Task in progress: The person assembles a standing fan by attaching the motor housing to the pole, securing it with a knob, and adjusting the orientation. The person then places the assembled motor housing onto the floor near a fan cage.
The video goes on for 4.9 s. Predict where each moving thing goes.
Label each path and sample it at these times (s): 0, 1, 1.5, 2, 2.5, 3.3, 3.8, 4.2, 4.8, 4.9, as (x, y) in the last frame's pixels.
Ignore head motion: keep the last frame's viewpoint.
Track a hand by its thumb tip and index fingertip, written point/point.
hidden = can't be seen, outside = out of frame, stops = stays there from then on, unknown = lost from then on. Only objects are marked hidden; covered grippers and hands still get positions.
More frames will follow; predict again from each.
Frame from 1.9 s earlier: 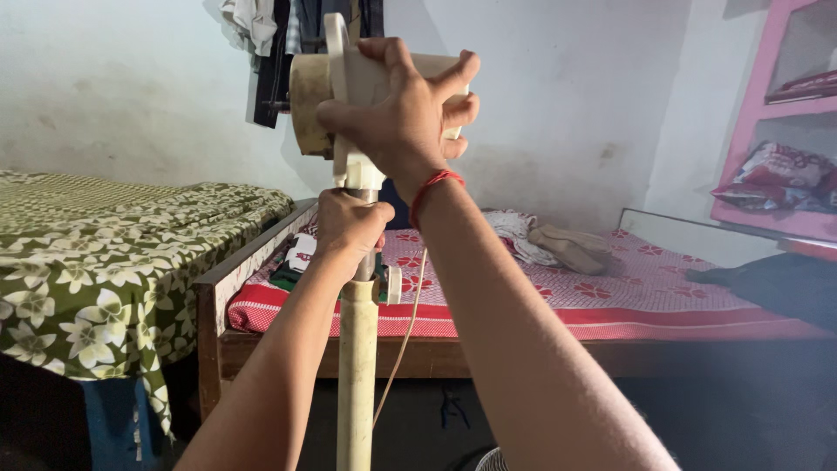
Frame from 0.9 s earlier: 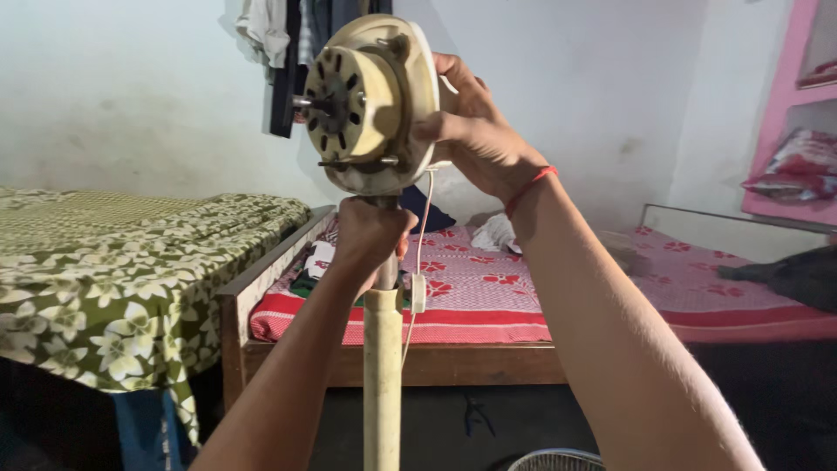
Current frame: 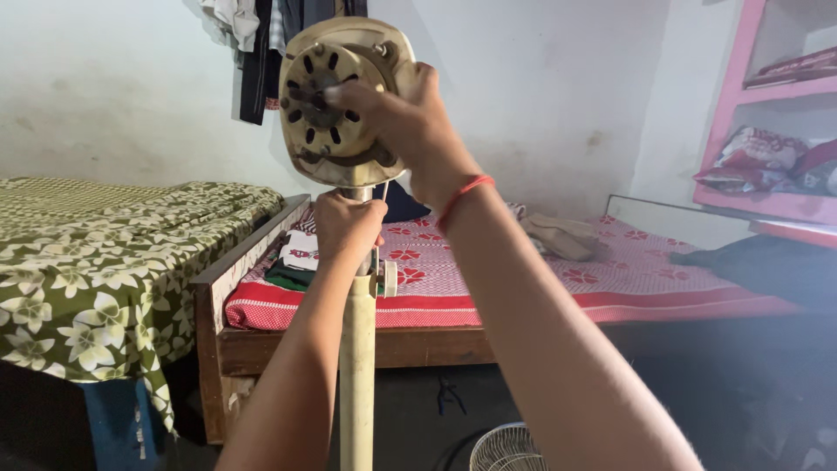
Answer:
cream fan motor housing: (351, 101) (351, 106) (350, 104) (352, 100) (364, 102) (351, 95) (338, 100) (328, 100) (335, 104) (324, 103)
left hand: (377, 202)/(377, 219) (389, 197)/(376, 217) (389, 222)/(386, 222) (392, 220)/(389, 228) (391, 225)/(388, 231) (400, 223)/(397, 232) (385, 220)/(387, 228) (380, 214)/(381, 226) (388, 220)/(385, 225) (386, 222)/(383, 224)
right hand: (333, 92)/(386, 67) (305, 77)/(378, 27) (316, 81)/(378, 14) (336, 77)/(375, 37) (380, 81)/(398, 62) (449, 77)/(424, 62) (425, 77)/(428, 83) (306, 121)/(405, 22) (340, 125)/(400, 62) (355, 128)/(398, 63)

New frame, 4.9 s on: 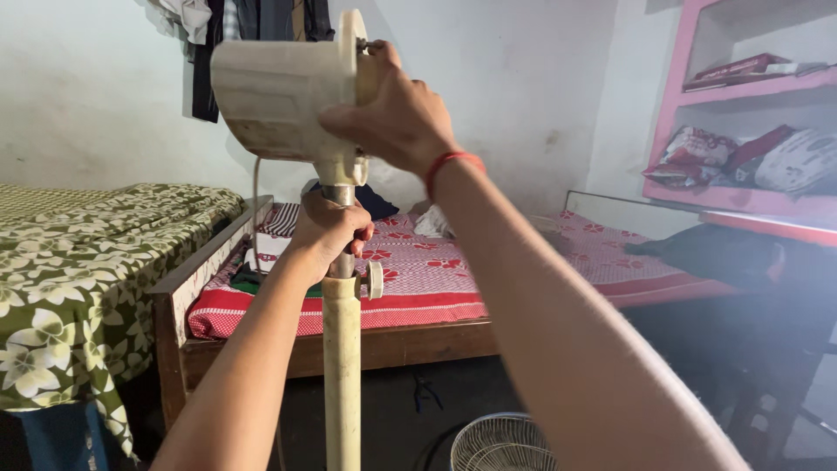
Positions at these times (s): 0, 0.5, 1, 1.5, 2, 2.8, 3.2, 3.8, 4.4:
cream fan motor housing: (301, 99) (320, 86) (318, 85) (303, 88) (308, 89) (345, 85) (337, 92) (328, 96) (342, 92)
right hand: (335, 125)/(375, 59) (403, 122)/(384, 61) (397, 123)/(380, 81) (257, 124)/(375, 38) (291, 127)/(362, 47) (429, 116)/(378, 90) (411, 121)/(390, 113) (331, 71)/(391, 42) (408, 60)/(389, 51)

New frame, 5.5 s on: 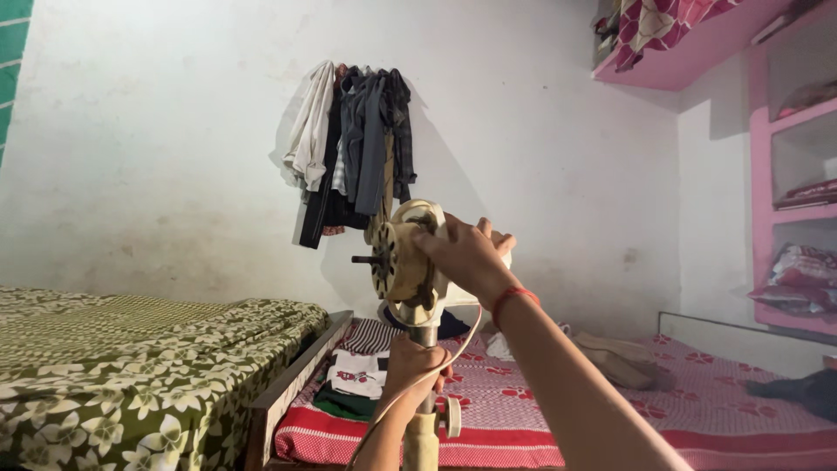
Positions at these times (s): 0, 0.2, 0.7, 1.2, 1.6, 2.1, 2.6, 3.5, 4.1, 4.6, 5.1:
cream fan motor housing: (426, 262) (420, 261) (431, 253) (419, 257) (423, 261) (429, 258) (414, 250) (410, 251) (419, 244) (418, 237) (413, 245)
left hand: (442, 350)/(446, 363) (446, 349)/(445, 365) (454, 350)/(447, 356) (446, 347)/(446, 355) (448, 348)/(447, 357) (451, 357)/(447, 356) (450, 342)/(444, 357) (450, 344)/(449, 356) (456, 337)/(449, 343) (502, 424)/(474, 427) (444, 354)/(426, 349)
right hand: (411, 238)/(425, 233) (435, 238)/(435, 237) (476, 237)/(451, 227) (410, 223)/(478, 197) (379, 281)/(437, 187) (422, 275)/(439, 188) (468, 264)/(451, 190) (464, 205)/(464, 210) (490, 207)/(468, 215) (487, 204)/(479, 201) (470, 224)/(456, 214)

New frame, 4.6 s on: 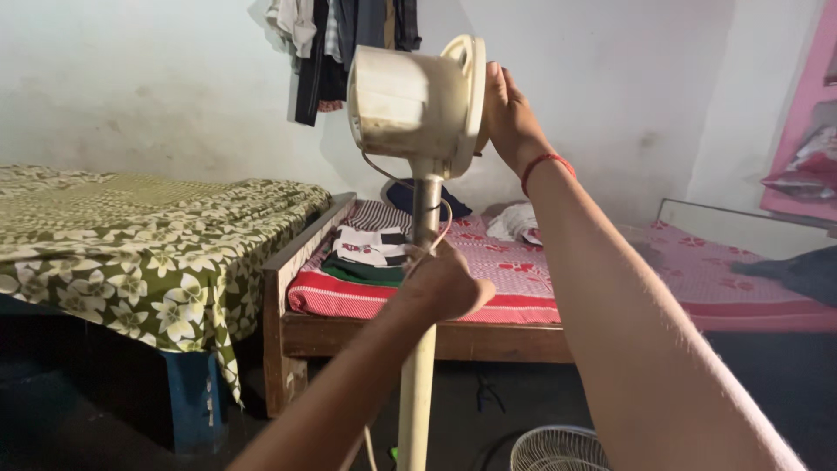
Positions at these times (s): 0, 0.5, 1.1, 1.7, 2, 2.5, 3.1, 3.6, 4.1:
cream fan motor housing: (418, 107) (413, 115) (409, 111) (414, 98) (412, 98) (411, 114) (429, 106) (427, 112) (438, 110)
left hand: (492, 277)/(466, 283) (442, 223)/(425, 221) (438, 196)/(427, 209) (437, 198)/(434, 214) (431, 197)/(427, 209) (428, 199)/(424, 211) (434, 201)/(428, 210) (432, 199)/(420, 207) (438, 199)/(430, 214)
right hand: (492, 67)/(484, 70) (473, 90)/(459, 81) (440, 61)/(461, 73) (476, 68)/(448, 77) (471, 71)/(453, 85) (401, 88)/(432, 62) (495, 87)/(462, 82) (497, 71)/(510, 78) (489, 79)/(472, 85)

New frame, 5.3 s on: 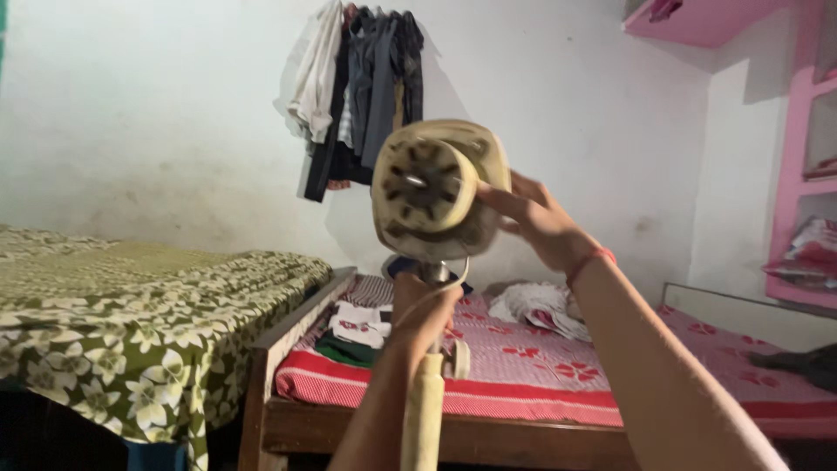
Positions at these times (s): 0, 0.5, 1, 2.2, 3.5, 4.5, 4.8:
cream fan motor housing: (439, 190) (440, 194) (436, 194) (423, 194) (430, 194) (461, 181) (443, 189)
left hand: (457, 284)/(451, 291) (452, 278)/(447, 285) (451, 282)/(445, 288) (455, 278)/(444, 264) (453, 273)/(425, 248) (468, 334)/(442, 323) (351, 182)/(336, 202)
right hand: (484, 187)/(473, 174) (511, 176)/(488, 193) (420, 173)/(475, 146) (434, 166)/(465, 154) (407, 168)/(452, 150) (517, 165)/(484, 155) (491, 169)/(469, 163)

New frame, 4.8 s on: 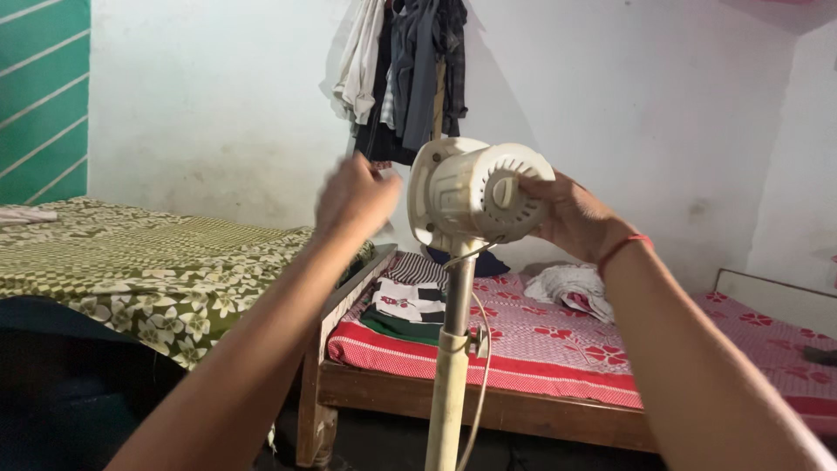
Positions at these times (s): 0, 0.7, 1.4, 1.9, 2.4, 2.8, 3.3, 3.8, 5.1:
cream fan motor housing: (479, 194) (482, 192) (483, 194) (477, 189) (475, 189) (479, 190) (461, 190) (464, 191) (481, 185)
left hand: (400, 186)/(387, 202) (428, 183)/(421, 183) (426, 131)/(433, 156) (399, 135)/(389, 154) (395, 136)/(367, 138) (439, 160)/(436, 174) (484, 169)/(460, 174) (413, 118)/(399, 133) (443, 149)/(418, 181)
right hand: (521, 179)/(504, 169) (507, 178)/(522, 159) (464, 156)/(494, 166) (473, 170)/(511, 157) (514, 171)/(503, 164) (529, 184)/(520, 173) (453, 219)/(482, 153) (496, 209)/(511, 159) (565, 135)/(558, 137)

